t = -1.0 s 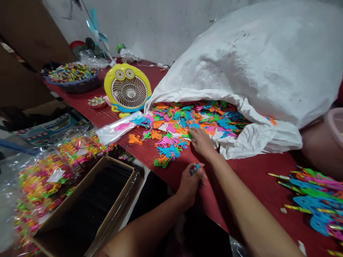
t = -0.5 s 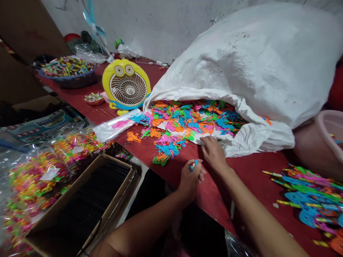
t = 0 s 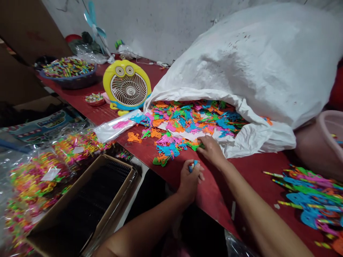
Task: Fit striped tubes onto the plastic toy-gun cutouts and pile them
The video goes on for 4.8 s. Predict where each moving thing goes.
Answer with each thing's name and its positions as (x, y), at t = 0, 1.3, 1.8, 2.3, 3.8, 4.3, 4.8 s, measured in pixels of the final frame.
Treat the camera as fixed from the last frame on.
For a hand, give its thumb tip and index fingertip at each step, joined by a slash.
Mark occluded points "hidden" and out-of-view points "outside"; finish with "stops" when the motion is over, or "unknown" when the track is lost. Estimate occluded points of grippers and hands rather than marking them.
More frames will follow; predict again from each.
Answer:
small handful of striped tubes: (192, 166) (213, 177) (217, 182) (197, 166) (210, 175) (211, 177) hidden
green and orange toy-gun cutouts: (194, 145) (232, 176) (238, 177) hidden hidden hidden hidden
orange and blue toy-gun cutouts: hidden hidden hidden (189, 146) (227, 172) (257, 176) hidden
left hand: (201, 163)/(197, 164) (221, 178)/(223, 179) (225, 182)/(228, 177) (204, 167)/(204, 165) (216, 175)/(219, 174) (218, 176)/(219, 168) (165, 159)/(167, 152)
right hand: (200, 147)/(198, 141) (229, 183)/(228, 184) (242, 183)/(239, 182) (246, 162)/(245, 151) (223, 180)/(222, 184) (256, 183)/(254, 190) (235, 172)/(234, 161)

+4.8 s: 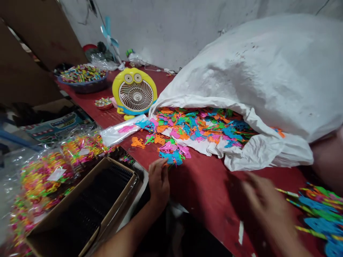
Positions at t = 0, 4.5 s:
left hand: (167, 168)/(170, 160) (209, 184)/(214, 179)
right hand: (242, 187)/(241, 175) (258, 197)/(253, 189)

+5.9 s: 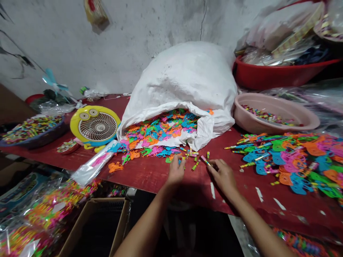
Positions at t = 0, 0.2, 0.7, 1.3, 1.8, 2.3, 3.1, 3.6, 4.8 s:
bundle of striped tubes: (182, 158) (182, 164) (179, 170) (174, 169) (177, 168) (181, 168) (168, 168) (171, 168) (173, 169)
left hand: (185, 159)/(185, 158) (184, 158)/(183, 160) (186, 168)/(186, 163) (186, 170)/(184, 170) unknown
right hand: (209, 165)/(207, 164) (194, 170)/(193, 168) (187, 180)/(181, 161) (195, 175)/(187, 163) (191, 168)/(192, 170) (209, 160)/(210, 161) (185, 160)/(184, 162) (194, 157)/(193, 155) (190, 159)/(190, 159)

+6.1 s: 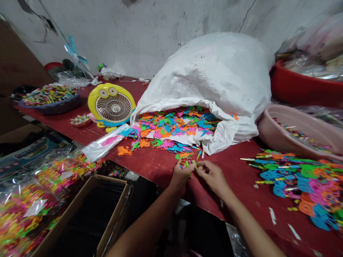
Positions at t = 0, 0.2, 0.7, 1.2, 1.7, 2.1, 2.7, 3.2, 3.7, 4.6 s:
bundle of striped tubes: (187, 166) (181, 165) (181, 167) (203, 169) (185, 165) (172, 172) (165, 176) (165, 172) (169, 172) (181, 169)
green and orange toy-gun cutouts: (184, 155) (184, 155) (184, 155) (184, 155) (184, 155) (184, 155) (184, 155) (187, 168) (186, 171) (195, 169)
left hand: (196, 164)/(191, 163) (190, 164)/(184, 162) (191, 165)/(186, 164) (203, 170)/(205, 167) (194, 162)/(192, 162) (182, 172)/(183, 168) (174, 176)/(172, 174) (173, 171)/(169, 169) (179, 172)/(172, 170) (189, 170)/(185, 168)
right hand: (198, 168)/(196, 169) (192, 167)/(190, 169) (209, 163)/(208, 164) (206, 168)/(206, 171) (186, 177)/(192, 153) (171, 180)/(171, 156) (176, 178)/(172, 160) (190, 185)/(185, 176) (194, 176)/(188, 171) (202, 186)/(197, 180)

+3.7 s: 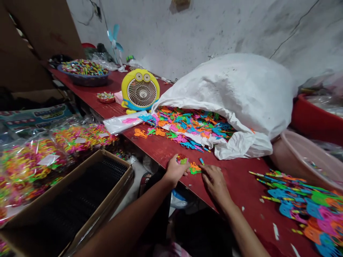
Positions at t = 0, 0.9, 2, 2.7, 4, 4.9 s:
bundle of striped tubes: (183, 161) (194, 162) (207, 171) (209, 173) (144, 145) (192, 159)
green and orange toy-gun cutouts: (194, 168) (206, 167) (231, 182) (230, 184) hidden hidden
single striped tube: hidden hidden (183, 148) (183, 148) hidden (198, 159)
left hand: (193, 164)/(185, 160) (203, 165)/(198, 163) (217, 179)/(214, 174) (216, 180)/(211, 178) (146, 146)/(145, 143) (200, 165)/(195, 162)
right hand: (204, 173)/(199, 167) (214, 181)/(210, 174) (227, 185)/(225, 188) (226, 186)/(225, 191) (232, 170)/(233, 165) (200, 158)/(199, 162)

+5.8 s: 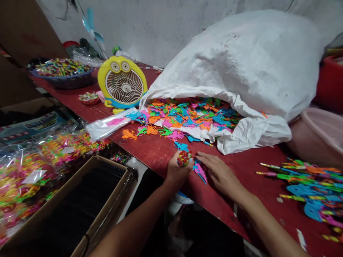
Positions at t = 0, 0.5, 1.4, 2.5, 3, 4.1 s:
bundle of striped tubes: (183, 158) (182, 157) (188, 161) (199, 168) (202, 171) (170, 160)
blue and pink toy-gun cutouts: (200, 171) (202, 180) (205, 179) (226, 167) (224, 167) hidden
left hand: (194, 161)/(189, 158) (195, 161)/(189, 156) (201, 166)/(194, 158) (213, 174)/(207, 168) (214, 177)/(208, 170) (183, 158)/(178, 158)
right hand: (207, 167)/(196, 159) (212, 182)/(202, 173) (212, 181)/(208, 176) (224, 178)/(217, 188) (220, 176)/(214, 184) (188, 153)/(186, 152)

